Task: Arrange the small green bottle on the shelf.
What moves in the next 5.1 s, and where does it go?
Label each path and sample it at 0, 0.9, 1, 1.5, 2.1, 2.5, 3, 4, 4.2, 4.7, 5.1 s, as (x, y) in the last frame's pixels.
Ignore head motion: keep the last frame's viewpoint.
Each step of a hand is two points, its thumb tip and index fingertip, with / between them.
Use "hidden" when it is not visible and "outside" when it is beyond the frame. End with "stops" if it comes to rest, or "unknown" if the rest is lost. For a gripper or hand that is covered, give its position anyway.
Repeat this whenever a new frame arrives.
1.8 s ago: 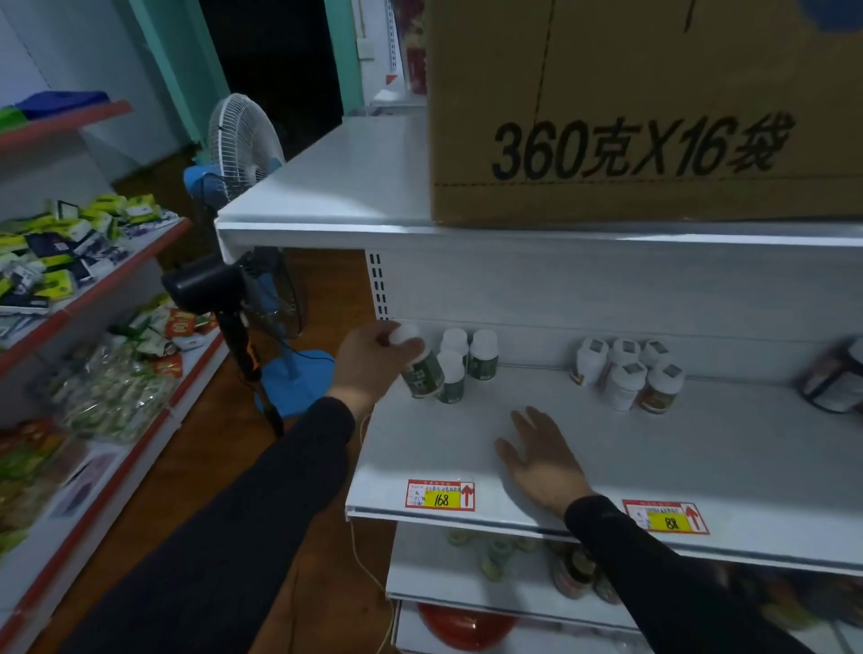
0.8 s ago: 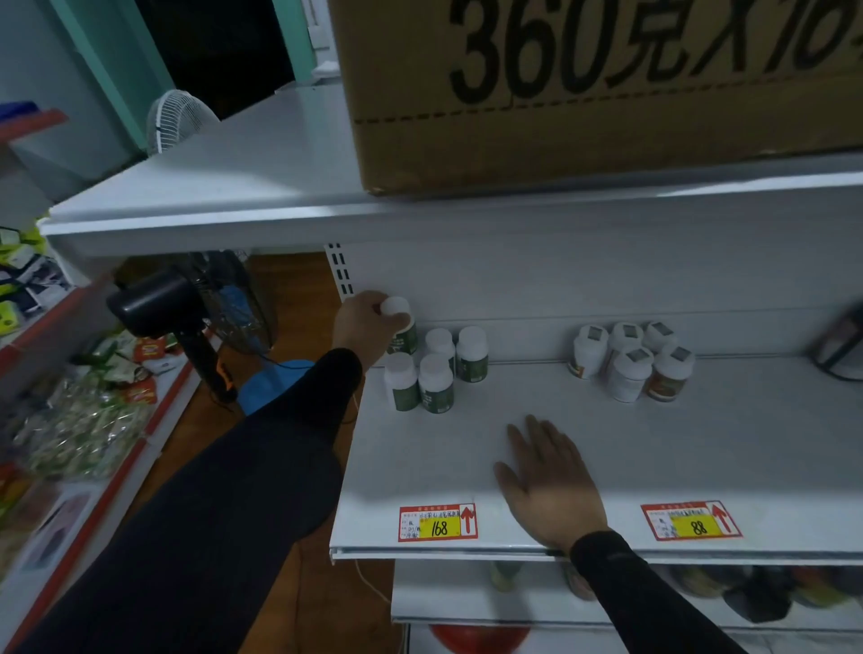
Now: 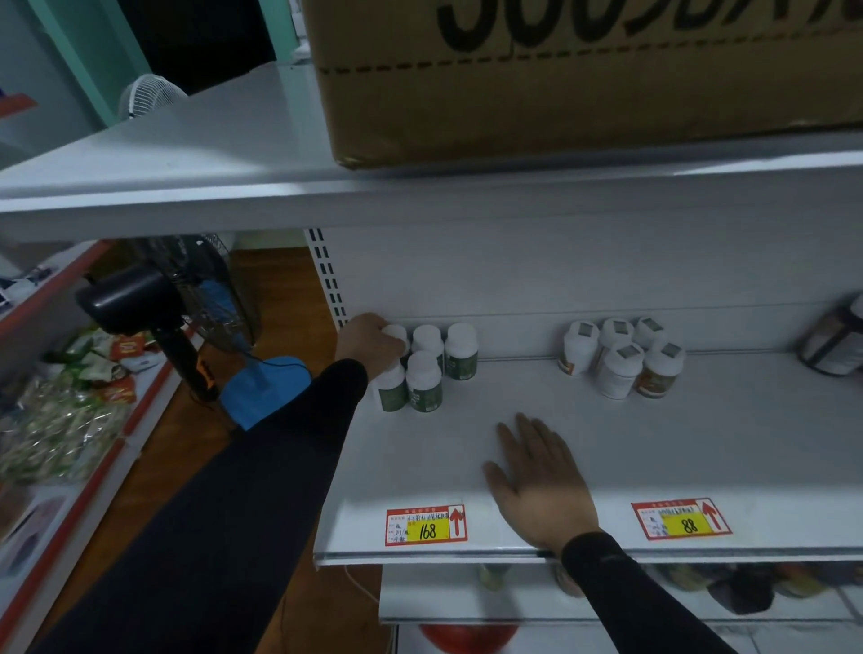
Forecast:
small green bottle with white cap: (391, 387) (388, 379) (387, 379) (365, 390) (435, 456) (445, 460) (451, 453) (439, 453) (435, 453) (435, 454) (417, 465)
left hand: (396, 341)/(391, 338) (403, 392)/(384, 364) (401, 391)/(382, 364) (376, 387)/(359, 363) (422, 442)/(432, 429) (449, 484)/(439, 441) (428, 460)/(452, 454) (448, 483)/(430, 445) (445, 480)/(425, 451) (436, 478)/(432, 452) (447, 481)/(422, 424)
right hand: (495, 457)/(508, 441) (494, 466)/(506, 438) (494, 466)/(506, 438) (496, 458)/(502, 421) (462, 402)/(445, 391) (455, 412)/(447, 399) (461, 405)/(444, 399) (445, 410)/(440, 392) (438, 406)/(433, 392) (434, 418)/(425, 396) (417, 461)/(413, 417)

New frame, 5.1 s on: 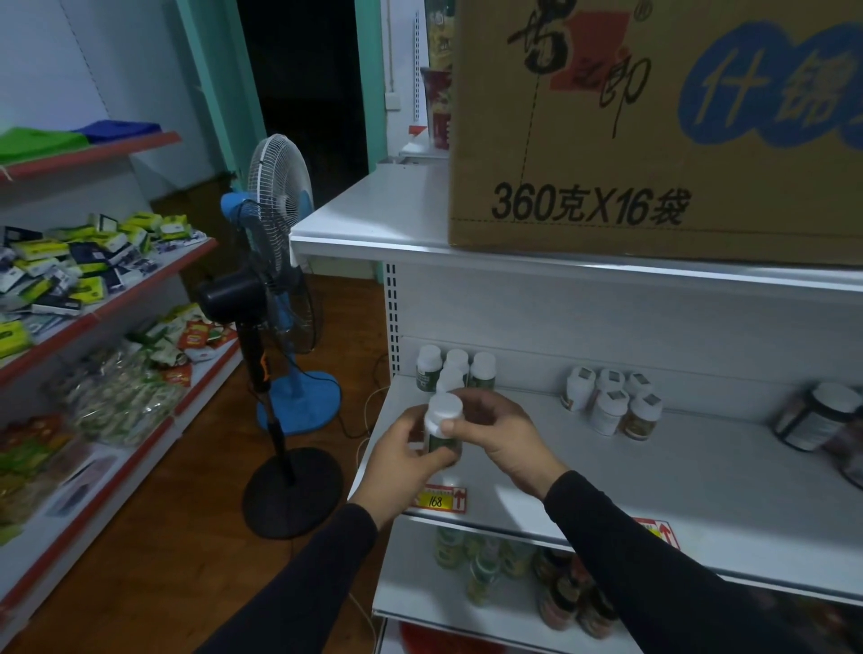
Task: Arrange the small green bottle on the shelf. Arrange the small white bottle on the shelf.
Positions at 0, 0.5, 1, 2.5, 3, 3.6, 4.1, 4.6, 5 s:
small green bottle with white cap: (442, 425) (431, 418) (427, 429) (414, 395) (421, 384) stops
left hand: (459, 446)/(448, 407) (438, 422)/(430, 403) (415, 396)/(435, 429) (421, 393)/(410, 381) (425, 380)/(416, 373) (459, 404)/(429, 388) (455, 405)/(416, 387) (458, 430)/(440, 403) (523, 439)/(505, 410)
right hand: (442, 424)/(443, 397) (444, 418)/(440, 397) (451, 410)/(441, 412) (490, 466)/(502, 465) (495, 477)/(503, 463) (494, 478)/(503, 461) (494, 479)/(503, 462) (516, 447)/(525, 427) (601, 452)/(611, 430)

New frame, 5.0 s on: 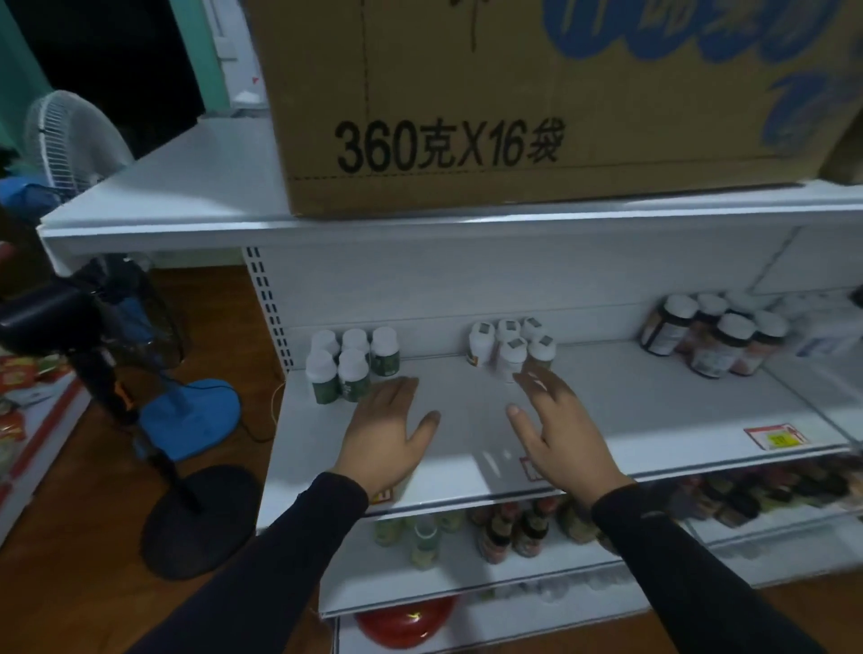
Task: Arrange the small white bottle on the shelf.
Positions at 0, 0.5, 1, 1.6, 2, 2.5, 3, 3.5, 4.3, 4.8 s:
small white bottle with orange label: (541, 356) (541, 356) (541, 356) (539, 355) (562, 366) (566, 370) (564, 367) (563, 371) stops
left hand: (434, 413)/(411, 385) (551, 404)/(511, 387) (520, 429)/(486, 424) (518, 433)/(486, 420) (523, 429)/(487, 418) (585, 392)/(569, 373) (586, 392)/(569, 369) (583, 394)/(562, 373) (587, 402)/(558, 375) (583, 408)/(554, 379)
right hand: (509, 405)/(514, 380) (614, 396)/(604, 374) (576, 389)/(569, 366) (533, 364)/(539, 344) (557, 375)/(561, 352) (565, 364)/(561, 358) (566, 353)/(552, 358) (570, 364)/(554, 357) (566, 369)/(551, 362) (567, 370)/(553, 365)

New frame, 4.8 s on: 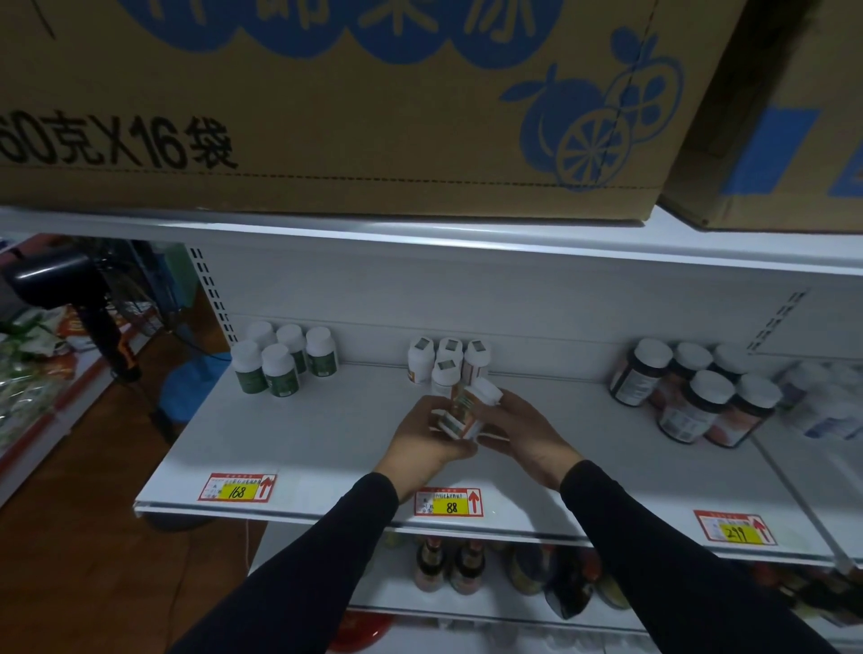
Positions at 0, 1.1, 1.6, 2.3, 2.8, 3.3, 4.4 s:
small white bottle with orange label: (468, 409) (470, 408) (464, 414) (470, 420) (480, 385) (474, 379) (472, 383)
left hand: (476, 448)/(458, 411) (478, 433)/(471, 416) (475, 444)/(465, 418) (441, 455)/(421, 424) (420, 469)/(402, 445) stops
right hand: (470, 404)/(463, 395) (464, 409)/(466, 396) (451, 433)/(462, 391) (457, 432)/(470, 411) (468, 393)/(481, 385) (461, 386)/(472, 384) (467, 351)/(478, 362)

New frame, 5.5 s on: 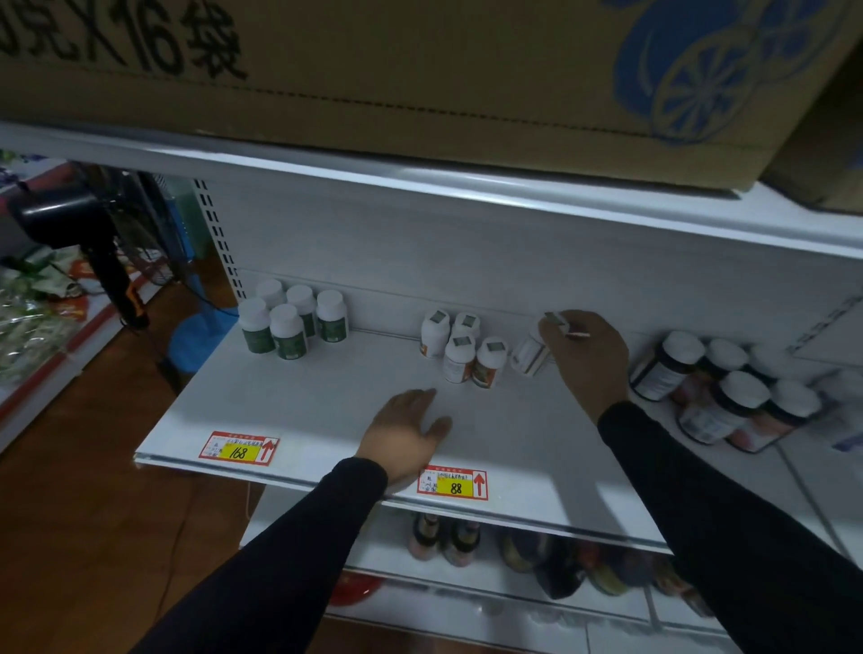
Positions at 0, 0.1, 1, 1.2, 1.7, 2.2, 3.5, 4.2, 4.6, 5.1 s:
small white bottle with orange label: (537, 347) (525, 364) (494, 375) (489, 371) (490, 375) (490, 376) (500, 381) (480, 379) (472, 387) (473, 394)
left hand: (448, 415)/(434, 384) (472, 398)/(457, 376) (501, 410)/(499, 382) (500, 407)/(489, 375) (497, 411)/(486, 377) (496, 407)/(487, 378) (490, 406)/(496, 371) (485, 410)/(479, 389) (482, 417)/(475, 381) (484, 425)/(473, 402)
right hand: (545, 323)/(551, 326) (539, 334)/(540, 339) (506, 359)/(491, 357) (503, 354)/(487, 354) (505, 359)/(487, 354) (505, 370)/(489, 357) (514, 359)/(477, 382) (470, 397)/(474, 362) (458, 406)/(468, 362) (473, 391)/(478, 370)

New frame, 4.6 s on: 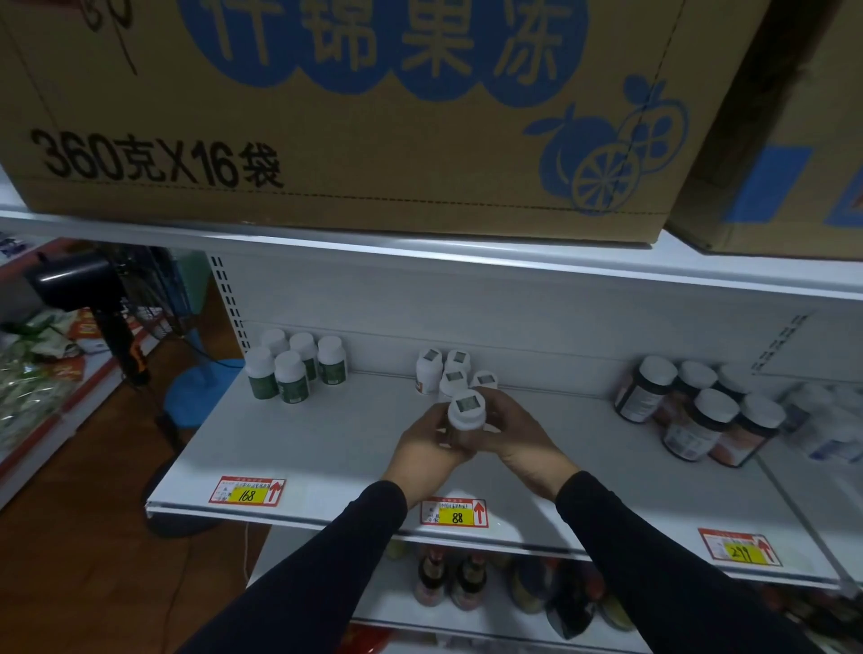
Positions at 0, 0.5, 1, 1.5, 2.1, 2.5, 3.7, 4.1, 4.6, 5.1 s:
small white bottle with orange label: (465, 417) (467, 423) (519, 364) (502, 354) (488, 363) (486, 366) (483, 357) stops
left hand: (477, 445)/(468, 411) (480, 452)/(468, 432) (433, 469)/(407, 455) (432, 470)/(407, 452) (432, 468)/(406, 445) (431, 468)/(406, 445) (432, 470)/(406, 450) (433, 469)/(408, 450) (433, 449)/(410, 424) (462, 418)/(467, 397)
right hand: (454, 435)/(460, 393) (467, 420)/(470, 401) (515, 360)/(526, 350) (498, 348)/(502, 340) (483, 365)/(491, 354) (484, 362)/(489, 362) (450, 386)/(463, 381) (449, 389)/(464, 387) (453, 378)/(459, 360) (461, 371)/(454, 376)

